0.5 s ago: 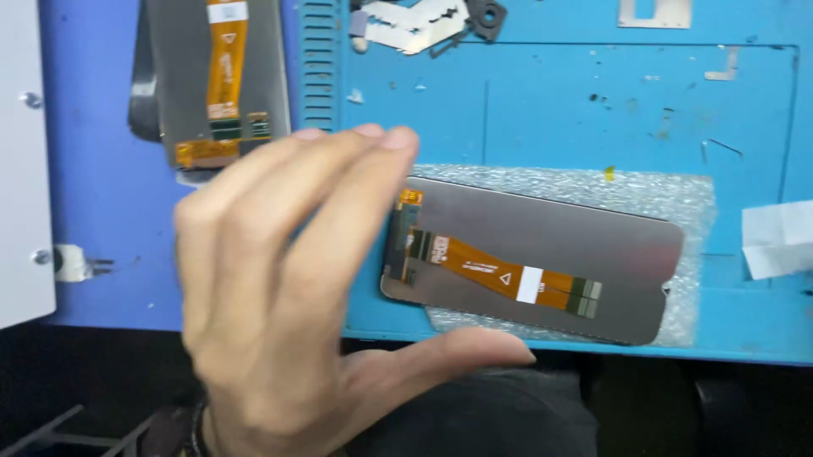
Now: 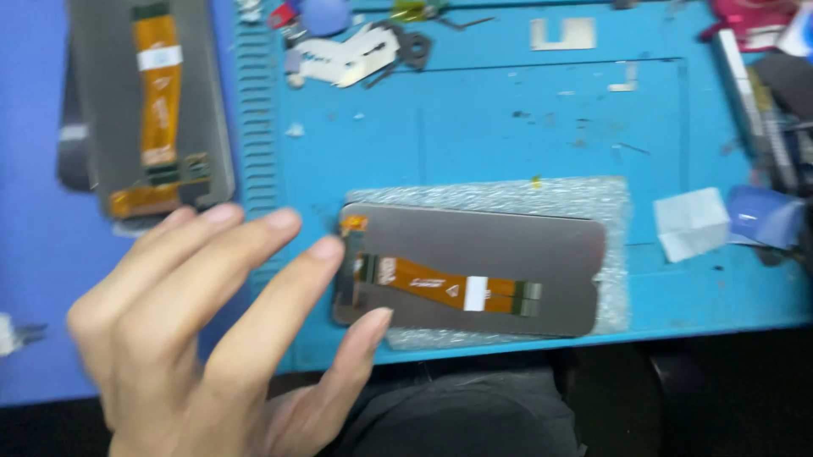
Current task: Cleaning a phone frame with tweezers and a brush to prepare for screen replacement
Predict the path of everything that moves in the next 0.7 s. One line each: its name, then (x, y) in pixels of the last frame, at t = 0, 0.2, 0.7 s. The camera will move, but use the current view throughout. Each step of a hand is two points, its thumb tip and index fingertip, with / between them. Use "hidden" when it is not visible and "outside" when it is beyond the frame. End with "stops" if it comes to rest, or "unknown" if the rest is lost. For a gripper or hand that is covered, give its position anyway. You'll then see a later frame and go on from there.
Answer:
left hand: (376, 301)/(331, 245) (416, 332)/(398, 283) (400, 325)/(400, 277)

